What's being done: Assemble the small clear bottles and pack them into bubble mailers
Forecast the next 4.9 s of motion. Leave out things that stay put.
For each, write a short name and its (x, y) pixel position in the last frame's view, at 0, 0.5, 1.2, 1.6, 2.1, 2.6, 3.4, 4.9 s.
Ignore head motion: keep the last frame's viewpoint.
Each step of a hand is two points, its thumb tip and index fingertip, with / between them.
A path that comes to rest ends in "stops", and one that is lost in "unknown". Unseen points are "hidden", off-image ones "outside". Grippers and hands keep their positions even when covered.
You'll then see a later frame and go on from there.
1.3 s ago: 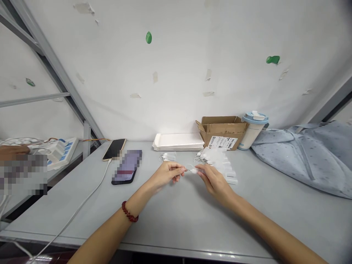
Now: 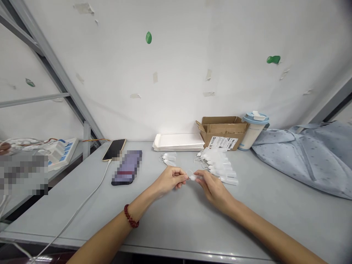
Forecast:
small clear bottle with white cap: (196, 177) (195, 178) (196, 174) (196, 177) (172, 173) (173, 166) hidden (173, 165)
left hand: (190, 176)/(188, 182) (190, 178)/(186, 183) (185, 170)/(183, 177) (189, 176)/(185, 182) (166, 171)/(160, 176) (166, 166)/(160, 172) (189, 173)/(189, 173) (190, 172)/(187, 178)
right hand: (199, 179)/(193, 176) (198, 179)/(194, 177) (199, 173)/(199, 173) (198, 177)/(197, 174) (213, 159)/(208, 151) (212, 157)/(206, 153) (206, 162)/(203, 166) (200, 169)/(197, 172)

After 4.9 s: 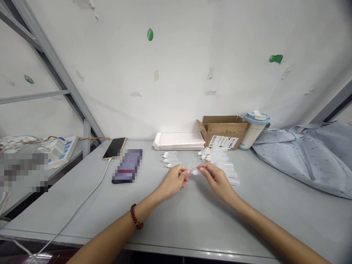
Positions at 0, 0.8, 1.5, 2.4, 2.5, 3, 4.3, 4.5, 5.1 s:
small clear bottle with white cap: (198, 172) (199, 175) (193, 176) (172, 167) (172, 167) (174, 166) stops
small clear bottle with white cap: hidden hidden hidden hidden hidden hidden (201, 168) (201, 168) (199, 176)
left hand: (190, 171)/(188, 176) (192, 173)/(189, 178) (185, 179)/(180, 184) (165, 164)/(161, 163) (165, 163)/(162, 162) (169, 160)/(166, 161) (191, 172)/(189, 177) (191, 173)/(189, 177) (192, 180)/(190, 184)
right hand: (201, 168)/(197, 171) (201, 169)/(198, 174) (201, 168)/(198, 169) (214, 162)/(209, 157) (214, 162)/(209, 157) (216, 159)/(209, 155) (204, 166)/(200, 165) (203, 167)/(200, 166) (200, 173)/(197, 174)

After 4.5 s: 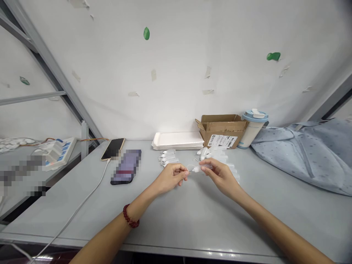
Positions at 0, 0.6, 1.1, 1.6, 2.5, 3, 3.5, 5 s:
small clear bottle with white cap: (200, 168) (198, 175) (195, 175) (176, 170) (178, 169) (178, 169) (178, 169) hidden
small clear bottle with white cap: hidden hidden hidden hidden hidden hidden (203, 157) (196, 167)
left hand: (190, 173)/(188, 177) (191, 180)/(189, 184) (187, 176)/(186, 179) (168, 171)/(164, 177) (169, 171)/(164, 177) (169, 171)/(164, 176) (174, 167)/(166, 173) (186, 169)/(186, 172)
right hand: (202, 167)/(199, 166) (199, 173)/(196, 173) (198, 173)/(195, 171) (208, 162)/(203, 159) (211, 164)/(201, 157) (210, 163)/(200, 161) (216, 160)/(200, 154) (201, 169)/(195, 167)

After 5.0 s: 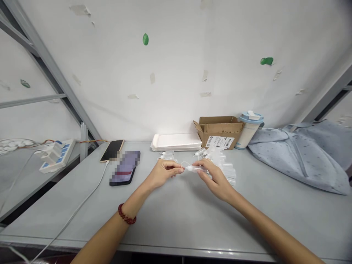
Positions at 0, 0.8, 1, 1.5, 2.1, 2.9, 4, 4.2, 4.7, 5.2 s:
small clear bottle with white cap: (194, 168) (195, 168) (195, 168) (195, 168) (194, 168) (195, 173) (179, 176) (180, 173) (176, 172) (174, 172)
left hand: (184, 170)/(184, 172) (182, 167)/(186, 173) (183, 167)/(185, 174) (183, 167)/(183, 176) (185, 169)/(183, 178) (186, 174)/(185, 183) (178, 169)/(176, 162) (184, 177)/(186, 169) (177, 175)/(181, 170) (175, 175)/(180, 171)
right hand: (199, 169)/(193, 168) (200, 169)/(194, 167) (200, 169)/(194, 167) (200, 169)/(194, 166) (198, 170)/(192, 167) (197, 174)/(191, 171) (197, 174)/(193, 166) (198, 172)/(194, 164) (206, 162)/(202, 159) (210, 158)/(199, 156)

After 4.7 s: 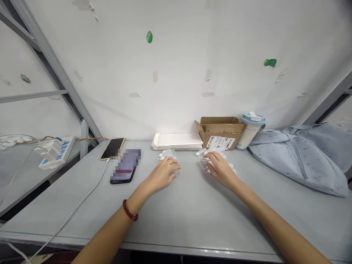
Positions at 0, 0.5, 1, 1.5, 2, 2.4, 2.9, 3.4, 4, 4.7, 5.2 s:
small clear bottle with white cap: hidden hidden (200, 151) (194, 155) (197, 166) (199, 167) (198, 171) (198, 171) (198, 172) (197, 174) (197, 176)
left hand: (177, 174)/(182, 170) (175, 174)/(181, 171) (171, 173)/(177, 170) (176, 171)/(179, 167) (184, 171)/(186, 167) (183, 170)/(184, 169) (186, 170)/(187, 173) (186, 170)/(187, 174) (186, 171)/(188, 176) (187, 174)/(188, 178) (188, 177)/(189, 182)
right hand: (207, 162)/(203, 158) (210, 158)/(200, 156) (206, 154)/(199, 155) (200, 154)/(196, 155) (199, 169)/(193, 164) (200, 167)/(196, 166) (198, 168)/(195, 172) (199, 168)/(196, 173) (198, 168)/(195, 174) (196, 171)/(193, 175) (195, 173)/(193, 177)

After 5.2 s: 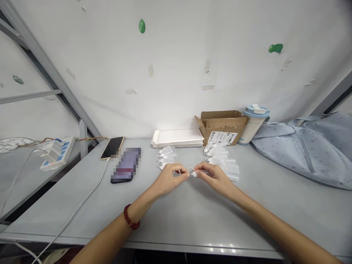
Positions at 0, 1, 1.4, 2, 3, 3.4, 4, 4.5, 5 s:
small clear bottle with white cap: (198, 174) (187, 162) (168, 153) (169, 153) hidden hidden hidden hidden hidden
small clear bottle with white cap: hidden hidden hidden (210, 148) (194, 166) (197, 164) (195, 167) stops
left hand: (189, 174)/(190, 179) (177, 161)/(177, 165) (161, 153)/(162, 158) (160, 151)/(162, 150) (181, 164)/(184, 165) (185, 167)/(184, 172) (185, 164)/(185, 170) stops
right hand: (196, 171)/(194, 175) (198, 166)/(195, 162) (204, 160)/(202, 156) (215, 145)/(207, 148) (198, 166)/(193, 169) (201, 162)/(199, 171) (200, 164)/(198, 175) stops

